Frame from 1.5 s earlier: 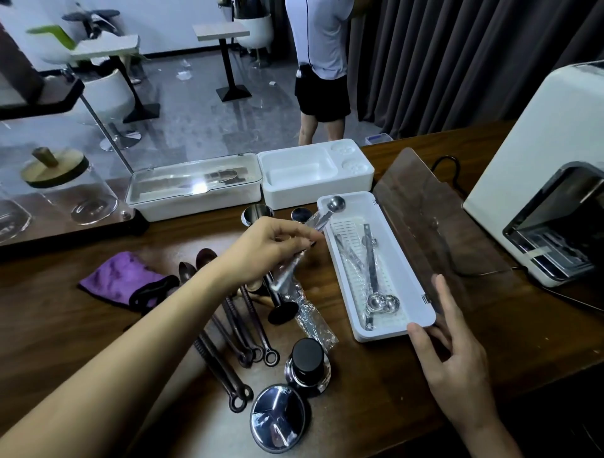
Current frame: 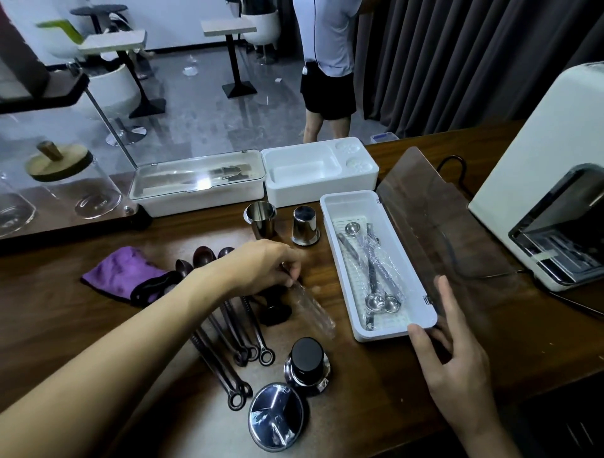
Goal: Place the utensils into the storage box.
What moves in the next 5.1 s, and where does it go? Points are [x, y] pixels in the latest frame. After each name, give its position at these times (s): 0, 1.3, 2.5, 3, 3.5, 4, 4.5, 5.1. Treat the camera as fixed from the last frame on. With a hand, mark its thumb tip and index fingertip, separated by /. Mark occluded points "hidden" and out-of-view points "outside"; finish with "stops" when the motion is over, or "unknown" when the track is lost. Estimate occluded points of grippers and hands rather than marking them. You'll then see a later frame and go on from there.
white storage box with clear hinged lid: [376, 266] [376, 266] [377, 268] [418, 280] [406, 288] [359, 209] [192, 145] [191, 153]
plastic-wrapped metal spoon: [310, 302] [361, 259] hidden hidden hidden hidden hidden hidden
left hand: [289, 281]/[291, 279] [361, 263]/[364, 245] [343, 283]/[350, 237] [341, 261]/[331, 217] [328, 273]/[328, 242] [270, 223]/[257, 182] [126, 161]/[112, 151] [131, 163]/[115, 152]
right hand: [415, 332]/[443, 277] [412, 329]/[441, 276] [380, 327]/[402, 294] [440, 340]/[456, 299] [459, 339]/[479, 305] [431, 242]/[479, 200] [251, 142]/[256, 114] [245, 155]/[254, 137]

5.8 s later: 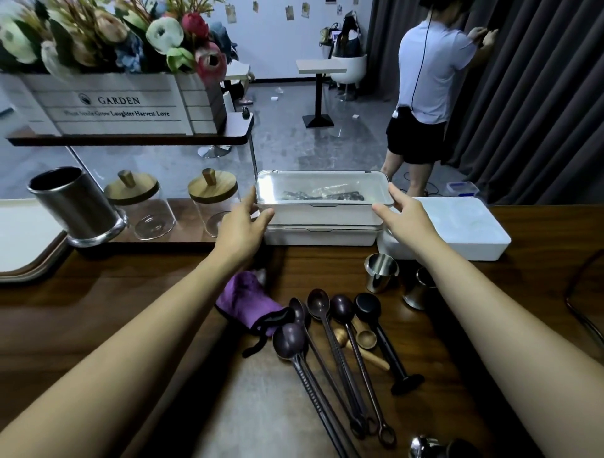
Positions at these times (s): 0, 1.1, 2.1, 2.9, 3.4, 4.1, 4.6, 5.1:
white compartment organizer tray: [448, 228] [448, 228] [448, 228] [448, 228] [448, 228] [442, 227] [465, 235] [469, 242]
left hand: [272, 208]/[259, 181] [260, 293]/[262, 265] [250, 352]/[240, 315] [351, 289]/[349, 254] [435, 243]/[429, 226] [430, 243]/[425, 226] [420, 248]/[415, 222] [414, 251]/[402, 251]
right hand: [375, 201]/[391, 181] [431, 256]/[431, 229] [419, 356]/[409, 317] [490, 312]/[492, 284] [505, 240]/[522, 228] [478, 247]/[494, 224] [513, 256]/[520, 254] [514, 264]/[541, 245]

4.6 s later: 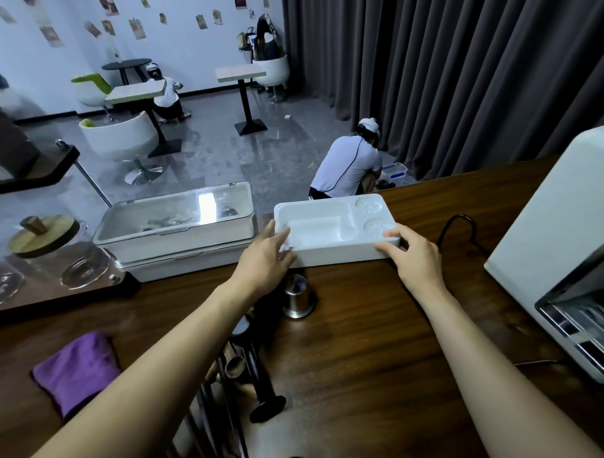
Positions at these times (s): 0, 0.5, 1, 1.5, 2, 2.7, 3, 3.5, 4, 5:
white compartment organizer tray: [336, 229] [341, 236] [338, 270] [325, 295] stops
small steel cup: [297, 296] [297, 296] [297, 296] [297, 296] [297, 296] [297, 360] [305, 324] [314, 273] [317, 276] [303, 285]
left hand: [293, 253]/[288, 226] [291, 256]/[275, 259] [277, 288]/[261, 286] [257, 318]/[250, 304] [248, 313]/[249, 295] [289, 369]/[295, 336] [303, 317]/[305, 291] [311, 266]/[309, 244] [314, 281]/[310, 245] [215, 344]/[213, 314]
right hand: [378, 243]/[385, 238] [380, 250]/[405, 225] [383, 298]/[412, 269] [371, 336]/[402, 301] [370, 338]/[406, 306] stops

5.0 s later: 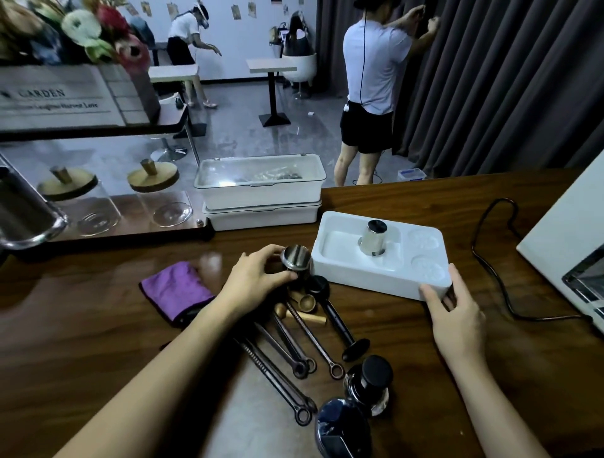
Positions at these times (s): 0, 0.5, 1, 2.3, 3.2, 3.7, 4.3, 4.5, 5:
small steel cup: [295, 262] [285, 239] [358, 234] [370, 253] stops
black scoop with flat tamper end: [335, 318] [335, 318] [335, 318] [335, 318] [339, 326] [342, 312] [342, 236] [356, 223] [364, 231]
left hand: [299, 274]/[290, 255] [295, 251]/[285, 223] [367, 240]/[367, 214] [347, 252]/[353, 239] [327, 315]/[341, 302] [337, 304]/[337, 303] [335, 240]/[342, 223] [350, 230]/[357, 216] [359, 237]/[361, 223]

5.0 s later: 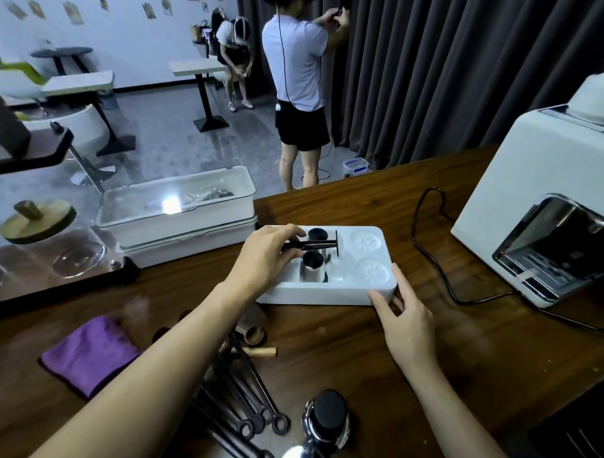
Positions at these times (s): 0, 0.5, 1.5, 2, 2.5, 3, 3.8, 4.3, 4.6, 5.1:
steel coffee tamper with black handle: [327, 419] [327, 419] [327, 419] [327, 419] [328, 416] [351, 334] [368, 222] stops
left hand: [301, 250]/[301, 236] [299, 256]/[309, 236] [216, 310]/[226, 289] [209, 356]/[221, 333] [314, 424]/[322, 369] [281, 307]/[280, 269] [297, 288]/[299, 256] [293, 284]/[294, 252] [293, 283]/[296, 252] [272, 327]/[279, 301]
right hand: [374, 293]/[398, 264] [373, 293]/[397, 264] [374, 292]/[398, 263] [366, 357]/[368, 320] [331, 440]/[335, 379] [355, 338]/[355, 300] [369, 218]/[370, 196] [371, 222]/[371, 200] [370, 226]/[373, 203] [377, 341]/[371, 305]

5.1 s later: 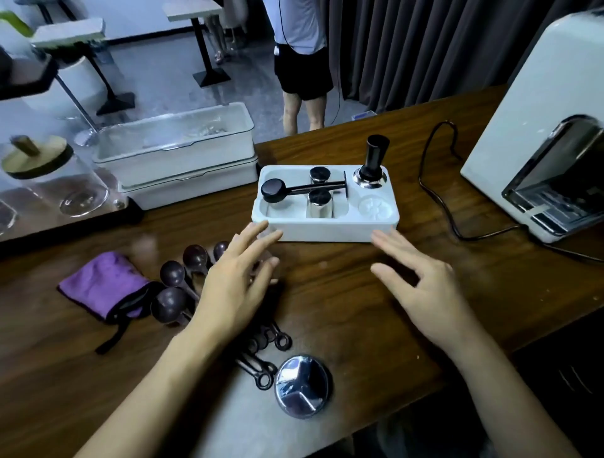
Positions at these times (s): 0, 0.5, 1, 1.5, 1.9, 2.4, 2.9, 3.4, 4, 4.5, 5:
round black and chrome coffee distributor: [303, 385] [303, 385] [337, 327] [350, 296] [387, 229] [377, 199] stops
left hand: [272, 258]/[279, 233] [279, 351]/[297, 324] [286, 346]/[299, 313] [309, 308]/[316, 276] [303, 247]/[296, 214] [295, 234]/[281, 194] [291, 230]/[274, 190] [288, 228]/[269, 190] [288, 229]/[263, 188] stops
right hand: [375, 267]/[370, 234] [296, 436]/[294, 360] [330, 356]/[337, 305] [347, 314]/[350, 279] [385, 246]/[394, 213] [375, 215]/[383, 185] [376, 215]/[384, 184] [375, 215]/[385, 186] [375, 213]/[384, 184] [377, 214]/[385, 185] [371, 216]/[393, 181]

